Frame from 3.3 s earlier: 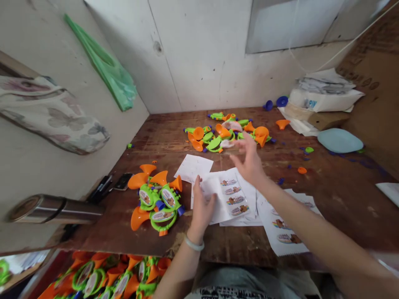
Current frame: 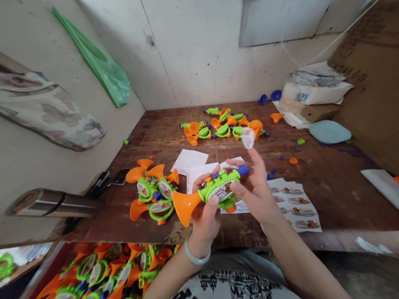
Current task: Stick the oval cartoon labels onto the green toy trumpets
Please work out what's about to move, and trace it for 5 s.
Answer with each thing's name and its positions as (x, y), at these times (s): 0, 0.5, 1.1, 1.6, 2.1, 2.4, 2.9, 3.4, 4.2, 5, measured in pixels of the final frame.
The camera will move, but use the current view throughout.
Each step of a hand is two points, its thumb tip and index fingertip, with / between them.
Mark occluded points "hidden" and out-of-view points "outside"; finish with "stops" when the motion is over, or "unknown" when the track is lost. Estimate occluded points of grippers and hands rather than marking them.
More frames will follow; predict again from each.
green toy trumpet with orange bell: (218, 188) (219, 188) (221, 191) (220, 191) (221, 192) (219, 189) (147, 181) (146, 188) stops
oval cartoon label: (248, 138) (242, 170) (225, 194) (225, 196) (225, 195) (225, 191) hidden hidden hidden hidden
partly used white label sheet: hidden hidden hidden hidden hidden hidden (218, 192) (220, 190) (227, 202) (230, 208)
left hand: (216, 194)/(210, 177) (227, 201)/(216, 177) (220, 208)/(213, 172) (222, 200)/(214, 175) (222, 206)/(214, 181) (222, 202)/(215, 179) (167, 191)/(151, 174) (196, 183)/(197, 172) (231, 183)/(226, 172) (230, 181)/(230, 167)
right hand: (236, 177)/(255, 146) (234, 220)/(253, 190) (235, 188)/(241, 190) (236, 189)/(239, 192) (234, 182)/(237, 188) (231, 180)/(242, 164) (225, 191)/(229, 177) (232, 181)/(234, 168) (237, 190)/(227, 189) (242, 197)/(240, 180)

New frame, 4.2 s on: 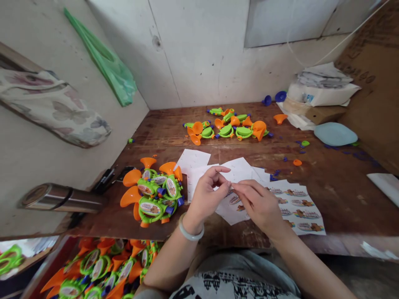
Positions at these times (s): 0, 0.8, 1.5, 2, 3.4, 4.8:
green toy trumpet with orange bell: hidden hidden hidden (196, 130) (260, 190) (262, 185)
oval cartoon label: hidden hidden (252, 196) (258, 179) (255, 197) (252, 190)
oval cartoon label: hidden hidden hidden (280, 162) (286, 155) (338, 135)
partly used white label sheet: (232, 200) (234, 206) (234, 183) (234, 209) stops
left hand: (234, 183)/(230, 172) (234, 180)/(233, 166) (231, 162)/(233, 152) (202, 129)/(195, 126) (258, 208)/(241, 176) (247, 196)/(234, 175)
right hand: (240, 189)/(230, 188) (245, 197)/(244, 179) (266, 208)/(258, 200) (271, 193)/(273, 179) (268, 192)/(298, 165) (267, 177)/(322, 152)

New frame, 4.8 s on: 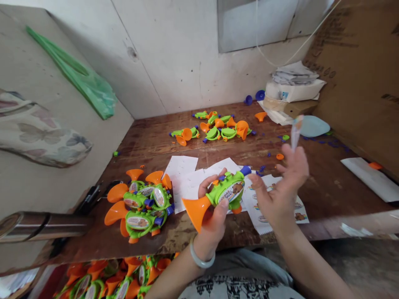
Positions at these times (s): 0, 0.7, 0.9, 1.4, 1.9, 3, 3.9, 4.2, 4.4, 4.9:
green toy trumpet with orange bell: (224, 190) (220, 190) (218, 188) (221, 190) (219, 190) (131, 188) stops
oval cartoon label: (296, 133) (223, 182) (227, 194) (228, 192) (225, 192) hidden hidden hidden hidden hidden
partly used white label sheet: (217, 214) (217, 214) (217, 214) (217, 214) hidden (217, 213) (220, 196) (224, 195) (214, 208) (219, 201)
left hand: (227, 198)/(215, 179) (221, 196)/(214, 176) (222, 200)/(213, 174) (225, 203)/(219, 176) (224, 198)/(217, 179) (149, 185)/(140, 176) (217, 181)/(217, 175) (216, 179)/(218, 174) (208, 173)/(208, 169) (215, 175)/(216, 172)
right hand: (245, 177)/(286, 150) (236, 189)/(235, 183) (235, 185)/(236, 186) (235, 184)/(235, 184) (232, 182)/(232, 183) (231, 208)/(227, 191) (239, 200)/(232, 196) (248, 204)/(235, 210) (261, 209)/(255, 210) (245, 205)/(245, 185)

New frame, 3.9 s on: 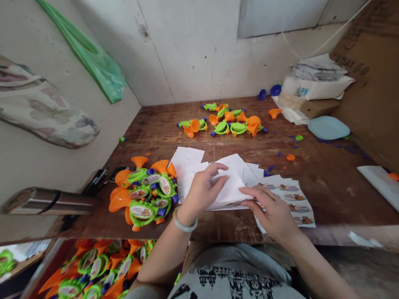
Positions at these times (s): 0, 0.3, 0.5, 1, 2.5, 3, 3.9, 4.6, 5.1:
green toy trumpet with orange bell: (238, 128) (238, 128) (238, 128) (238, 128) (219, 170) (229, 181) (230, 181) (229, 181) (258, 162)
oval cartoon label: hidden hidden (237, 208) hidden (267, 138) (236, 189) (235, 187) (233, 184) (253, 167)
oval cartoon label: hidden hidden (264, 209) hidden (346, 115) (269, 154) (266, 152) (317, 148) (315, 134)
partly used white label sheet: (228, 191) (233, 191) (221, 203) (227, 197) (228, 188) stops
left hand: (225, 176)/(226, 170) (225, 174)/(227, 169) (217, 166)/(218, 163) (224, 170)/(225, 167) (224, 168)/(221, 156) (228, 194)/(219, 166) (231, 186)/(220, 171) (229, 189)/(215, 173) (241, 189)/(233, 168)
right hand: (248, 197)/(241, 192) (258, 203)/(245, 207) (273, 210)/(269, 210) (254, 203)/(259, 183) (277, 165)/(320, 133) (247, 183)/(273, 157) (246, 182)/(272, 158) (254, 170)/(297, 148) (252, 171)/(308, 150)

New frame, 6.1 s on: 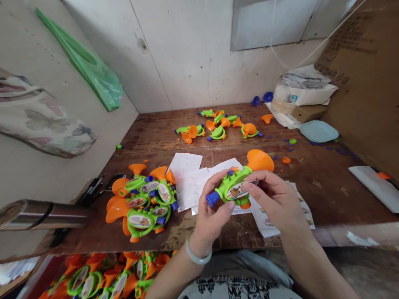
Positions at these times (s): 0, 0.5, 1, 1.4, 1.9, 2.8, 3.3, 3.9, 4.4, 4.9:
green toy trumpet with orange bell: (234, 185) (231, 184) (225, 187) (138, 186) stops
oval cartoon label: (240, 190) (235, 189) (229, 190) (177, 187) (136, 185) stops
partly used white label sheet: (228, 193) (228, 193) (228, 193) (228, 193) (220, 190) (219, 182) (214, 180) stops
white sheet of cartoon labels: (282, 210) (282, 210) (282, 210) (282, 210) (282, 207) (282, 207) (258, 201) (247, 202) (236, 213) (226, 197)
left hand: (237, 202)/(226, 173) (231, 194)/(223, 173) (221, 196)/(212, 178) (148, 193)/(144, 181) (224, 222)/(232, 201) (228, 201)/(233, 191) (235, 197)/(223, 172) (231, 204)/(230, 203) (228, 199)/(230, 208) (216, 194)/(219, 197)
right hand: (243, 184)/(243, 185) (241, 181)/(241, 184) (249, 171)/(277, 148) (285, 221)/(275, 210) (285, 220)/(272, 212) (295, 218)/(273, 216) (286, 208)/(272, 198) (275, 198)/(265, 198) (238, 206)/(229, 207) (236, 198)/(239, 171)

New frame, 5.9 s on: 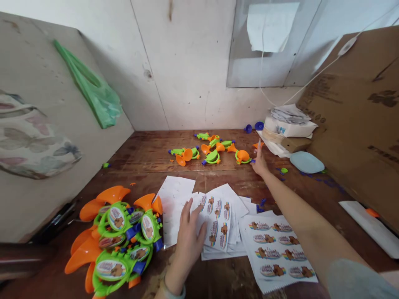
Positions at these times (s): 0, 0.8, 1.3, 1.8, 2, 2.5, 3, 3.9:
green toy trumpet with orange bell: (243, 158) (243, 165) (213, 227) (219, 234) (217, 234) (219, 231) (218, 234) (225, 227)
oval cartoon label: hidden hidden (247, 222) (225, 246) (224, 246) (224, 241) (224, 243) hidden
oval cartoon label: hidden (274, 134) (297, 180) (258, 199) (258, 199) (260, 197) (256, 189) (231, 195)
white sheet of cartoon labels: (213, 220) (218, 227) (224, 249) hidden hidden hidden hidden hidden
left hand: (200, 221)/(203, 207) (217, 230)/(217, 216) (208, 241)/(200, 207) (226, 271)/(206, 225) (224, 267)/(206, 224) (222, 255)/(207, 222) (220, 252)/(208, 226) (244, 272)/(218, 216)
right hand: (248, 160)/(259, 139) (260, 168)/(272, 139) (262, 227)/(305, 195) (236, 244)/(275, 217) (234, 243)/(273, 217) (233, 239)/(271, 215) (236, 226)/(267, 202) (227, 261)/(247, 233)

